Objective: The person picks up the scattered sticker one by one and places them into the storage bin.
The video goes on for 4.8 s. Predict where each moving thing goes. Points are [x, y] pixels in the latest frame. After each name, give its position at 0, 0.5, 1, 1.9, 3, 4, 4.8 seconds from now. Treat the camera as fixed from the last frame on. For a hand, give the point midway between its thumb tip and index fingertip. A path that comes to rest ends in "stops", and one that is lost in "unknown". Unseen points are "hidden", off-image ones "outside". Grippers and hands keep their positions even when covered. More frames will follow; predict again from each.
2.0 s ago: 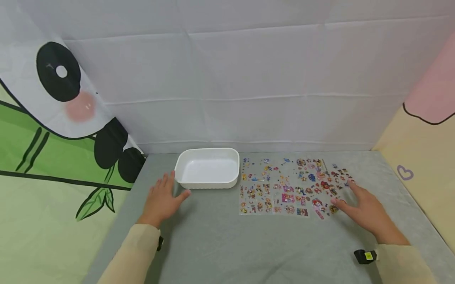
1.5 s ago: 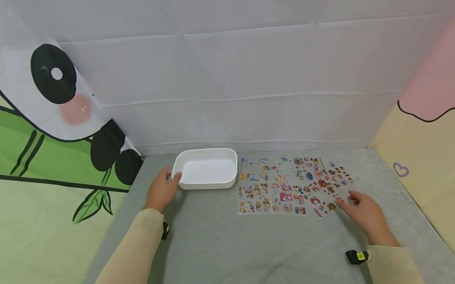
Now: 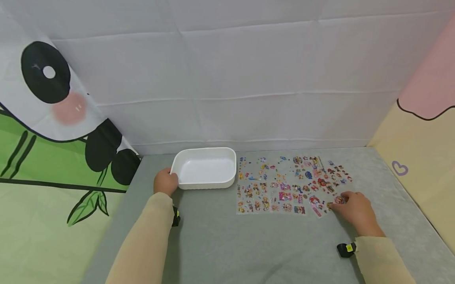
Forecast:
clear sticker sheet with red and brown characters: [323, 197] [324, 197] [324, 196] [319, 191] [301, 176] [261, 166] [233, 160]
right hand: [330, 201] [329, 201] [329, 202] [331, 195] [313, 177] [270, 170] [238, 165]

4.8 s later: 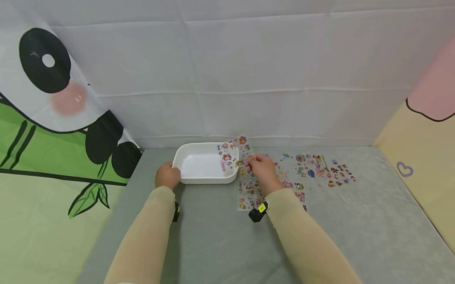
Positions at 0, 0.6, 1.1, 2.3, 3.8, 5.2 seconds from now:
clear sticker sheet with red and brown characters: [235, 155] [228, 160] [230, 162] [201, 166] stops
right hand: [241, 160] [231, 165] [231, 167] [241, 173] [288, 179] [291, 185]

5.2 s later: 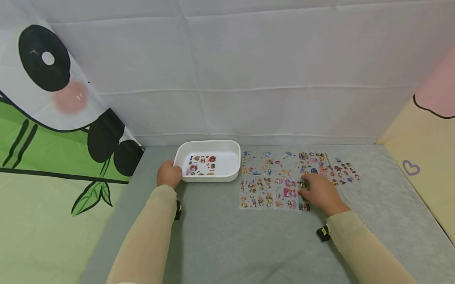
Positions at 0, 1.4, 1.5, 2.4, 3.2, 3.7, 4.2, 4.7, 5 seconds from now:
clear sticker sheet with pink characters: [292, 194] [292, 195] [292, 195] [289, 194] [298, 187] [292, 181] [277, 176] [261, 163] [254, 159]
right hand: [294, 184] [292, 183] [292, 185] [292, 180] [305, 173] [300, 170] [285, 166] [272, 158] [265, 156]

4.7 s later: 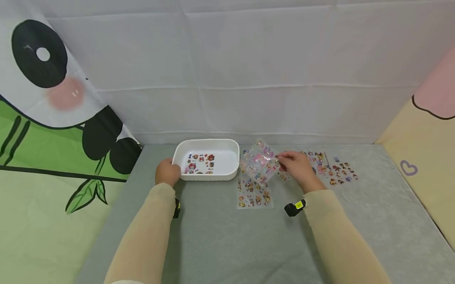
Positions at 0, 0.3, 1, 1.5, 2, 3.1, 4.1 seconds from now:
clear sticker sheet with pink characters: [260, 163] [253, 158] [239, 154] [231, 159] [227, 161] [225, 161] [213, 164]
right hand: [271, 157] [264, 156] [249, 157] [241, 160] [237, 160] [232, 164] [232, 166]

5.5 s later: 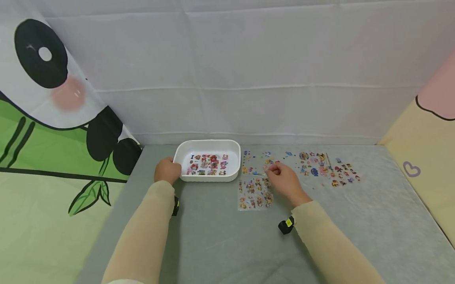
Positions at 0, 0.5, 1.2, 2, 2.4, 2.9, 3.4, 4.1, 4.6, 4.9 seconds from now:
right hand: [261, 172] [263, 177] [258, 180] [258, 181] [257, 181] [258, 185] [256, 181] [255, 178] stops

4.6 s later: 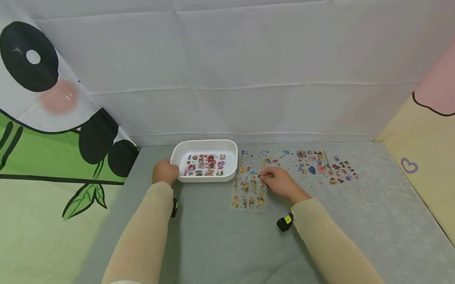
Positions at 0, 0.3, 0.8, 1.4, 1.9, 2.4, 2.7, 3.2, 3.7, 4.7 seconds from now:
clear sticker sheet with orange and yellow characters: [249, 192] [248, 192] [251, 189] [236, 168] [222, 157] [222, 158] [223, 160] [217, 159] [210, 156] [201, 164]
right hand: [253, 177] [255, 176] [261, 175] [248, 167] [233, 163] [228, 159] [226, 163] [220, 162] [211, 157] [224, 170]

